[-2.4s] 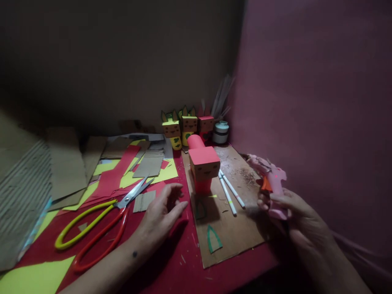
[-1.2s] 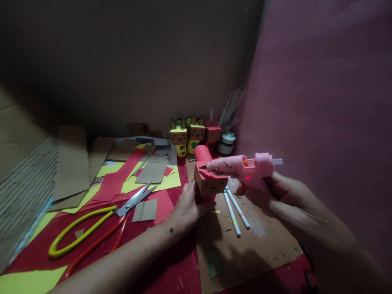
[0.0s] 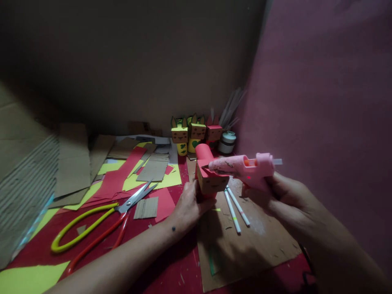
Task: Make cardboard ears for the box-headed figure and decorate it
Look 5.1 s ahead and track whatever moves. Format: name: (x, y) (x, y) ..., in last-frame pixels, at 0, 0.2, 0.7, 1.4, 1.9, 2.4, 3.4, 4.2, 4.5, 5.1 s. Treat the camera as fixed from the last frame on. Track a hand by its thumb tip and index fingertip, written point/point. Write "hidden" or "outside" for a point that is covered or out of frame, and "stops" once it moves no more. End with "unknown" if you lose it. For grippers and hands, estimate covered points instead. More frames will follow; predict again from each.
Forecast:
pink hot glue gun: (251, 170) (248, 170) (253, 170) (260, 170) (278, 172) (271, 173) (278, 173) (276, 173) (278, 173) (294, 177)
right hand: (242, 189)/(227, 165) (240, 189)/(226, 160) (246, 190)/(229, 164) (248, 190)/(232, 165) (264, 189)/(247, 167) (259, 191)/(242, 168) (266, 193)/(253, 171) (263, 193)/(250, 169) (264, 192)/(249, 170) (274, 201)/(264, 171)

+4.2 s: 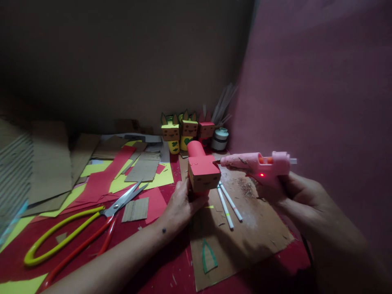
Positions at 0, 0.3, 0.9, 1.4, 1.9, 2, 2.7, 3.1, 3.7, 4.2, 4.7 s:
pink hot glue gun: (265, 167) (267, 168) (282, 171) (270, 187) (251, 194) (251, 197) (254, 208) stops
green-edged cardboard ear: hidden hidden hidden hidden (199, 221) (199, 221) (197, 222) (197, 224) (193, 173) (214, 195) (205, 189)
green-edged cardboard ear: (209, 257) (209, 257) (209, 257) (209, 257) (209, 257) (209, 257) (208, 253) (223, 231) (246, 177) (248, 193) (239, 192)
left hand: (206, 196)/(202, 182) (206, 196)/(202, 180) (206, 197)/(201, 182) (205, 196)/(201, 182) (203, 198)/(195, 181) (196, 201)/(188, 187) (197, 226)/(195, 220) (195, 219)/(197, 227) (188, 175)/(182, 173) (207, 187)/(204, 191) (202, 181)/(195, 189)
right hand: (253, 188)/(240, 165) (254, 188)/(239, 166) (264, 196)/(254, 167) (269, 199)/(263, 179) (263, 208)/(252, 186) (264, 208)/(255, 192) (208, 265)/(203, 249) (225, 228)/(217, 230) (243, 178)/(244, 180) (241, 178)/(245, 189) (234, 187)/(230, 179)

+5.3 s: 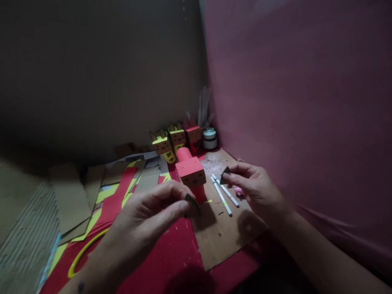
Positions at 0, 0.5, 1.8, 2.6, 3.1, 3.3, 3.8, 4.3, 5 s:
green-edged cardboard ear: (192, 207) (168, 177) (176, 161) (179, 163) stops
green-edged cardboard ear: (225, 176) (216, 156) (194, 156) stops
left hand: (192, 201)/(196, 209) (170, 172)/(168, 179) (176, 160)/(177, 162) (180, 160)/(182, 166) (180, 161)/(182, 164) (180, 162)/(183, 165) stops
right hand: (218, 174)/(221, 176) (216, 157)/(216, 161) (196, 156)/(196, 160) stops

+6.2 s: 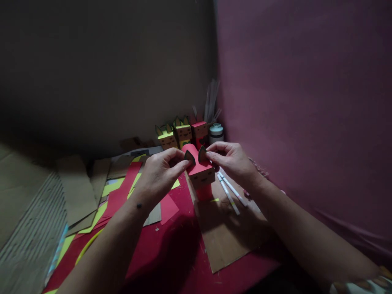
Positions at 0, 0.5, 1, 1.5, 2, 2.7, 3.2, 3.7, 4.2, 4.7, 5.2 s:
left hand: (191, 161)/(190, 164) (191, 158)/(191, 161) (187, 153)/(183, 152) (205, 145)/(200, 149) (202, 147)/(202, 156) (202, 144)/(200, 155) (194, 135)/(188, 142) (195, 160)/(189, 168) (192, 151)/(191, 163) (193, 152)/(191, 161) (192, 164)/(186, 167)
right hand: (203, 154)/(204, 159) (207, 150)/(207, 151) (207, 156)/(208, 153) (208, 153)/(208, 154) (205, 159)/(207, 155) (204, 156)/(208, 157) (204, 155)/(207, 153) (202, 157)/(206, 156) (201, 157)/(205, 156) stops

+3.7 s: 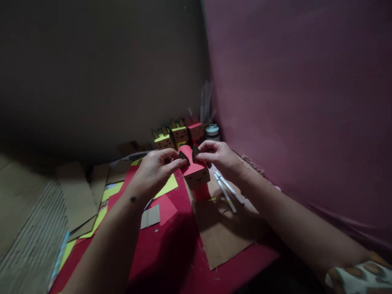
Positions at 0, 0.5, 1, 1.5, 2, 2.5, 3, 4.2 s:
left hand: (189, 161)/(184, 170) (186, 152)/(185, 165) (186, 153)/(185, 162) (186, 165)/(181, 169) (186, 166)/(180, 170) (183, 160)/(182, 162) (184, 154)/(184, 154) (187, 155)/(187, 154)
right hand: (195, 158)/(200, 157) (194, 158)/(199, 157) (194, 159)/(199, 157) (194, 160)/(197, 158) (194, 160)/(196, 159) (192, 150)/(196, 155) (190, 146)/(195, 150) (192, 148)/(194, 151)

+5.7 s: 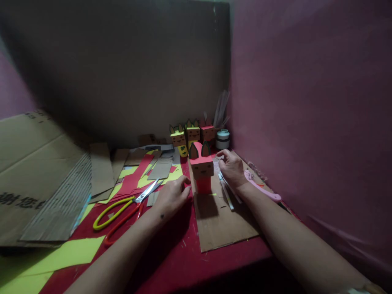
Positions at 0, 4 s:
left hand: (194, 187)/(191, 180) (203, 171)/(194, 152)

